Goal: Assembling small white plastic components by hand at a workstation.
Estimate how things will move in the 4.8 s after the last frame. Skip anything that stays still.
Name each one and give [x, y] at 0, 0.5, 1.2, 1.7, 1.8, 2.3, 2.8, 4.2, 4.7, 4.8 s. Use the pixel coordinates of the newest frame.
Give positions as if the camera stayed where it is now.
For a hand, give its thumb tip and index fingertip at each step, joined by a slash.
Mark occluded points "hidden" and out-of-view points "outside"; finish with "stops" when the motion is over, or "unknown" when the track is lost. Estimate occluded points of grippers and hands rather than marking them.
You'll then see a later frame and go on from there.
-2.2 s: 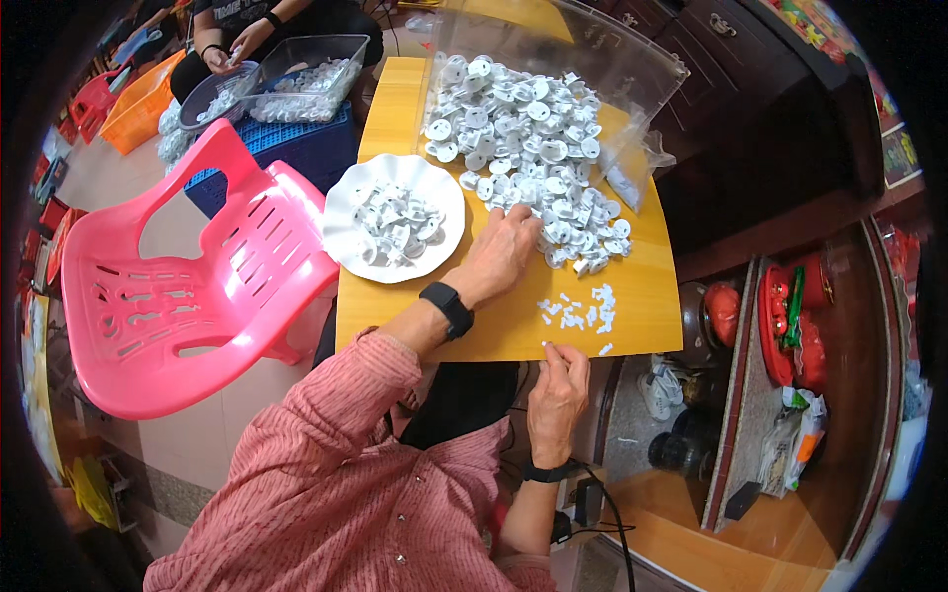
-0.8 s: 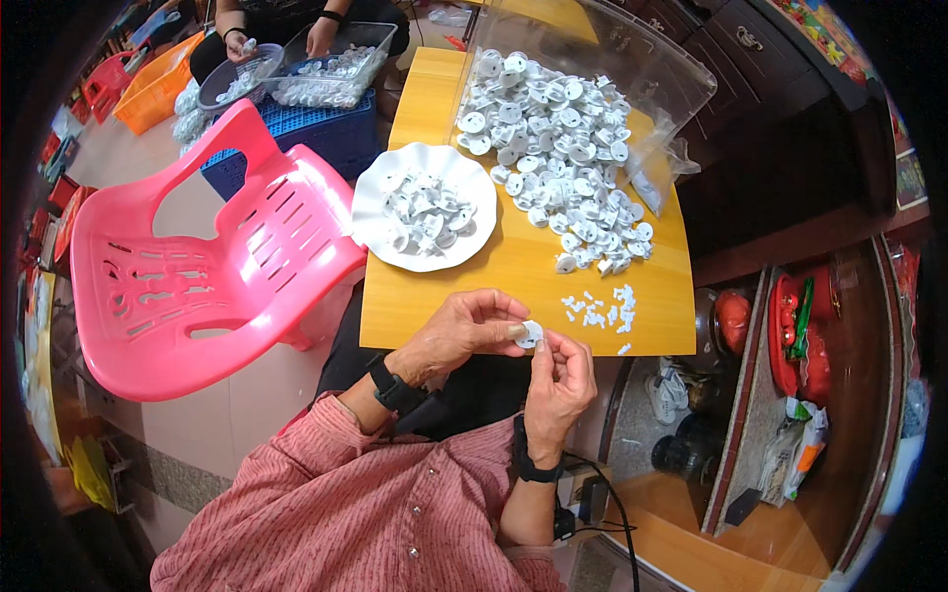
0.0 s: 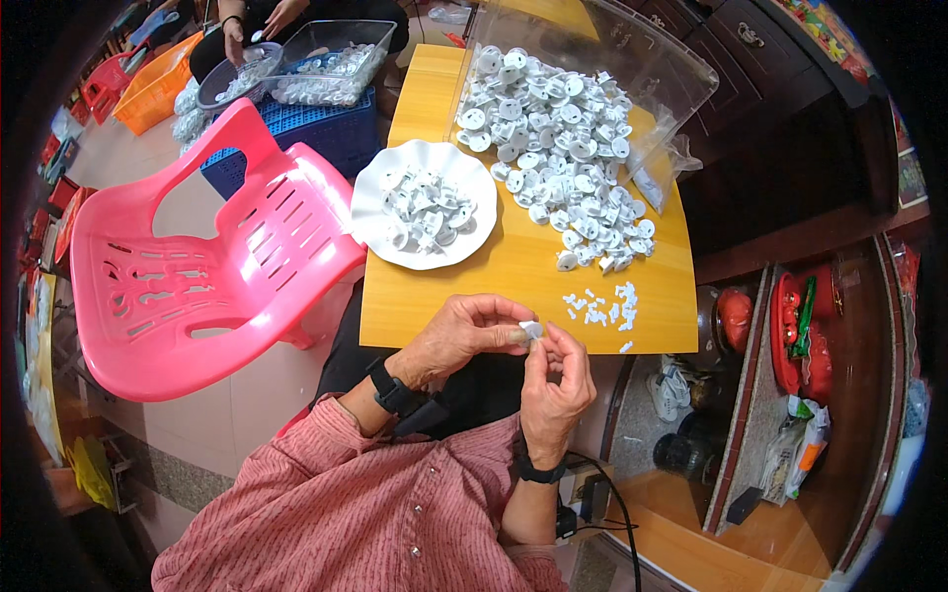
white plastic disc: [567, 259] [567, 259] [567, 259] [567, 259] [567, 259] [569, 248] [570, 238] [526, 329] [515, 337] [515, 336]
small white plastic pin: hidden hidden hidden hidden hidden [561, 326] [549, 346] hidden hidden hidden
left hand: [516, 331]/[528, 316] [515, 339]/[526, 323] [516, 335]/[526, 325] [472, 194]/[477, 178] [470, 189]/[479, 173] [558, 271]/[573, 252] [557, 266]/[555, 260] [518, 339]/[535, 315] [514, 347]/[532, 328] [514, 348]/[533, 328]
right hand: [538, 345]/[548, 327] [534, 341]/[544, 322] [529, 336]/[543, 327] [583, 346]/[588, 340] [581, 343]/[585, 330] [558, 354]/[565, 326] [554, 358]/[557, 348] [539, 338]/[544, 329] [532, 343]/[535, 332] [527, 343]/[532, 331]

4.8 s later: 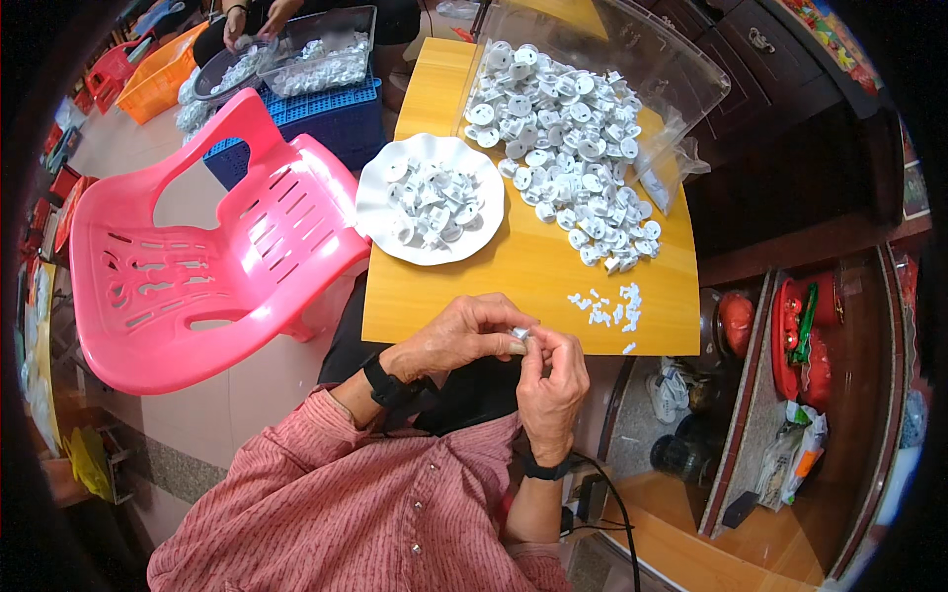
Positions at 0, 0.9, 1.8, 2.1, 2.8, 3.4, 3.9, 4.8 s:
white plastic disc: [520, 334] [513, 316] hidden hidden hidden hidden hidden hidden
white plastic disc: hidden hidden hidden hidden hidden [540, 286] [528, 318] [526, 322]
small white plastic pin: hidden hidden hidden hidden hidden hidden [556, 345] [535, 329]
left hand: [518, 347]/[537, 327] [510, 329]/[524, 304] [526, 260]/[532, 238] [560, 263]/[566, 250] [569, 264]/[567, 259] [538, 289]/[538, 276] [520, 313]/[529, 303] [508, 312]/[528, 301]
right hand: [531, 342]/[536, 330] [525, 336]/[539, 327] [566, 322]/[567, 305] [574, 340]/[577, 330] [572, 345]/[573, 339] [559, 357]/[562, 338] [565, 354]/[567, 350] [540, 335]/[554, 328]

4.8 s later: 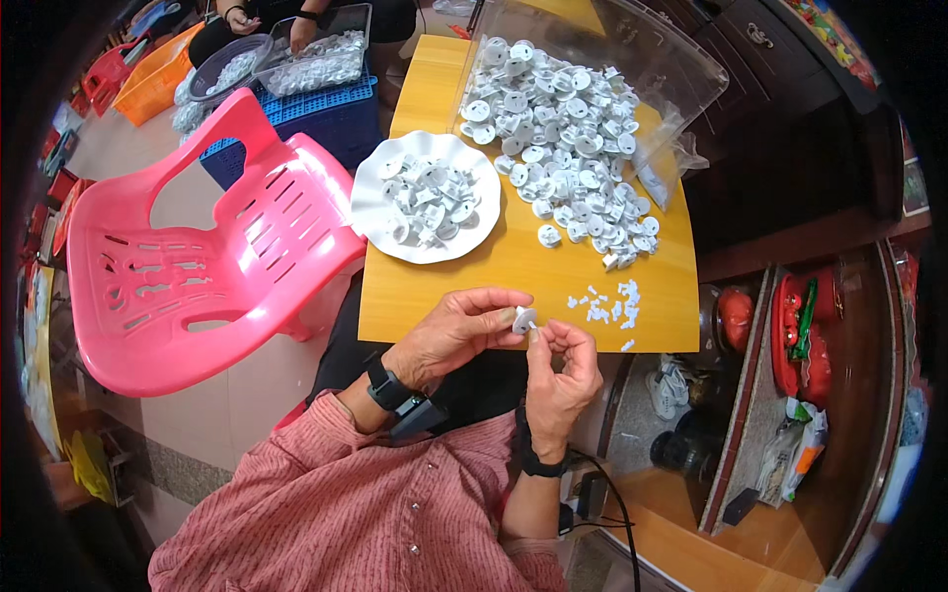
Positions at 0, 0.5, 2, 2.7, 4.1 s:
white plastic disc: [523, 320] [522, 324] [455, 181] hidden hidden
white plastic disc: [550, 235] [550, 235] [550, 235] hidden [525, 324]
small white plastic pin: hidden hidden [552, 341] [550, 345] [534, 327]
left hand: [505, 310]/[524, 299] [509, 320]/[525, 308] [454, 193]/[453, 178] [550, 251]/[560, 240] [509, 306]/[528, 306]
right hand: [537, 333]/[551, 325] [534, 332]/[547, 328] [581, 348]/[588, 347] [553, 354]/[558, 338] [536, 334]/[551, 314]

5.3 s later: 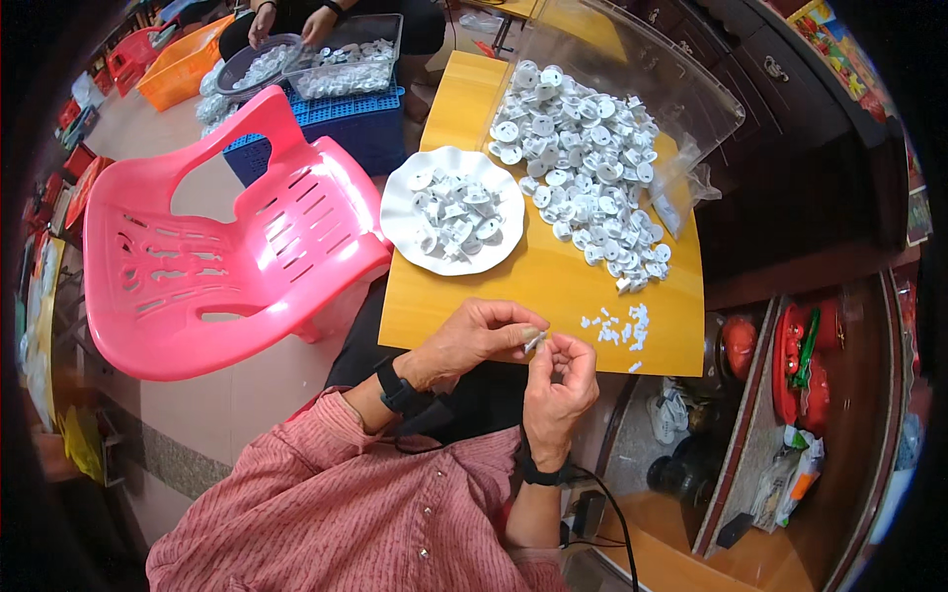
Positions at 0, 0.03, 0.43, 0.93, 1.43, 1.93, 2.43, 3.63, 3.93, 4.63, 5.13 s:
white plastic disc: hidden hidden hidden hidden hidden hidden [551, 324] [536, 344] [533, 343] hidden hidden
left hand: [531, 330]/[543, 327] [530, 330]/[542, 327] [498, 188]/[497, 177] [495, 173]/[505, 163] [556, 261]/[563, 254] [552, 281]/[549, 276] [542, 315]/[553, 312] [532, 329]/[543, 335] [528, 328]/[540, 335] [512, 275]/[511, 260] [513, 255]/[513, 232]
right hand: [541, 344]/[555, 338] [540, 344]/[554, 338] [573, 356]/[579, 353] [570, 358]/[574, 343] [557, 371]/[563, 350] [565, 366]/[569, 361] [567, 351]/[563, 341] [549, 348]/[560, 328] [547, 353]/[558, 332] [558, 351]/[566, 345] [583, 343]/[589, 332]

